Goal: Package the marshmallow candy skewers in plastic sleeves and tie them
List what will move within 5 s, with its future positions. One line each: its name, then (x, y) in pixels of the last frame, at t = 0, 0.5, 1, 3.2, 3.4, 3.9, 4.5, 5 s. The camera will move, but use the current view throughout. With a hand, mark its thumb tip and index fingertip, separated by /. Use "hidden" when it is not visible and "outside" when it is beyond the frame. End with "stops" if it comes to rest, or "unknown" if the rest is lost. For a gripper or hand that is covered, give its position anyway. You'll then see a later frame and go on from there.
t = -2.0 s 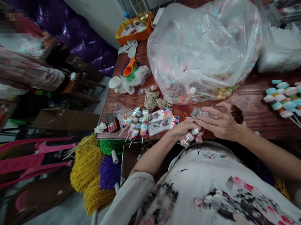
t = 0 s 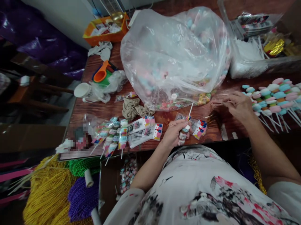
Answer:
marshmallow skewer in printed sleeve: (184, 133) (183, 134) (185, 129) (186, 154) (186, 138) (169, 119) (192, 134) (179, 133)
gold twist tie: (216, 103) (217, 103) (188, 123) hidden hidden hidden hidden hidden
left hand: (190, 123)/(190, 127) (189, 124)/(189, 128) (190, 124)/(193, 127) (199, 160)/(195, 153) (190, 123)/(181, 124) (193, 127)/(197, 125) (196, 137)/(200, 133) (169, 134)/(177, 128)
right hand: (223, 102)/(222, 103) (223, 102)/(220, 102) (193, 127)/(185, 124) (197, 158)/(200, 158) (192, 142)/(197, 145) (183, 131)/(183, 137) (187, 120)/(193, 120) (171, 150)/(179, 152)

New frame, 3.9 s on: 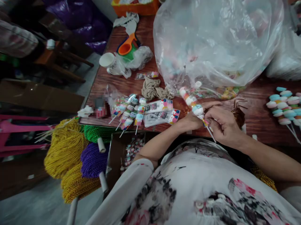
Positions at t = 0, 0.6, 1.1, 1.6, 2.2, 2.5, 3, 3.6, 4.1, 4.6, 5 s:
marshmallow skewer in printed sleeve: (193, 104) (220, 124) (204, 120) hidden hidden hidden hidden hidden hidden hidden hidden
small stack of printed plastic sleeves: (209, 116) (209, 116) (209, 116) (209, 116) (214, 119) (213, 117) (207, 111) (210, 115) (210, 115) (211, 116) (208, 114)
left hand: (213, 119)/(218, 118) (230, 126)/(228, 125) (194, 119)/(202, 114) (167, 148)/(166, 144) (213, 121)/(212, 120) (210, 113)/(208, 115) (205, 118)/(207, 112) (203, 115)/(204, 116) (205, 116)/(204, 118) (206, 115)/(205, 117) (204, 117)/(204, 119)
right hand: (211, 119)/(210, 124) (217, 108)/(223, 109) (198, 134)/(204, 138) (207, 135)/(208, 132) (241, 123)/(241, 120) (238, 124)/(235, 120) (213, 109)/(211, 113) (219, 121)/(219, 115) (215, 121)/(210, 115) (237, 112)/(236, 108) (218, 119)/(212, 115)

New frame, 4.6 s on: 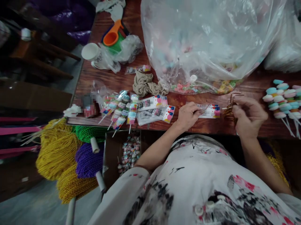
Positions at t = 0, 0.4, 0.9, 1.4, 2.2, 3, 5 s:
clear printed plastic sleeve: hidden hidden (199, 106) (204, 114) (203, 115) (205, 116) (209, 118)
left hand: (203, 111)/(201, 113) (201, 113)/(200, 114) (201, 109)/(201, 112) (204, 113)/(204, 112) (210, 117)/(204, 115) (203, 116)/(201, 116) (204, 114)/(202, 114)
right hand: (234, 107)/(234, 102) (214, 114)/(208, 110) (221, 118)/(217, 116) (218, 116)/(213, 110) (214, 117)/(209, 113) (215, 119)/(212, 117) (286, 125)/(288, 123)

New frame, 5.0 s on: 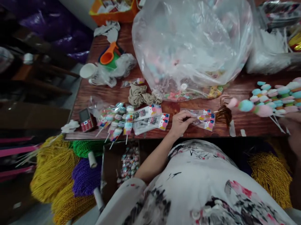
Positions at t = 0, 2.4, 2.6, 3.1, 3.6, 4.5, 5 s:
bare pastel marshmallow skewer: (252, 108) (295, 67) (292, 68) (278, 73) (269, 78) (229, 122) (231, 129)
right hand: (272, 123)/(273, 121) (298, 54)/outside outside (296, 70)/(298, 70) outside (261, 131)/(256, 130) (255, 142)/(256, 140)

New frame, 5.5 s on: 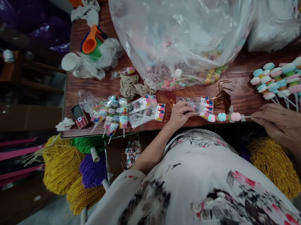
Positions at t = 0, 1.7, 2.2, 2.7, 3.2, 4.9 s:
bare pastel marshmallow skewer: (225, 117) (189, 105) (181, 126) (184, 135) (187, 130) hidden
clear printed plastic sleeve: (199, 112) (198, 112) (197, 112) (196, 120) (195, 116) (164, 129)
left hand: (197, 114)/(195, 113) (195, 108)/(190, 109) (198, 115)/(204, 111) (199, 118)/(195, 121) (195, 127)/(196, 124) (162, 139)/(163, 136)
right hand: (253, 120)/(250, 119) (211, 115)/(206, 115) (205, 119)/(201, 121) (207, 125)/(204, 126) (208, 121)/(203, 121) unknown

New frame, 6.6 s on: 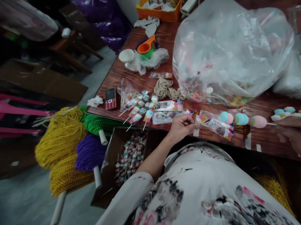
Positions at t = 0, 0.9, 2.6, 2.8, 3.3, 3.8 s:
bare pastel marshmallow skewer: (243, 119) (247, 133) (244, 123) (243, 124) (239, 127) (235, 125)
clear printed plastic sleeve: (198, 119) (217, 125) (223, 113) (224, 112) (219, 112) (216, 112)
left hand: (201, 127)/(193, 126) (213, 128)/(211, 130) (230, 120)/(227, 116) (233, 120)/(230, 116) (235, 119)/(233, 117) (231, 118)/(231, 114)
right hand: (277, 128)/(277, 125) (290, 143)/(280, 141) (259, 143)/(256, 139) (262, 145)/(260, 138) (263, 149)/(258, 139) (251, 147)/(249, 139)

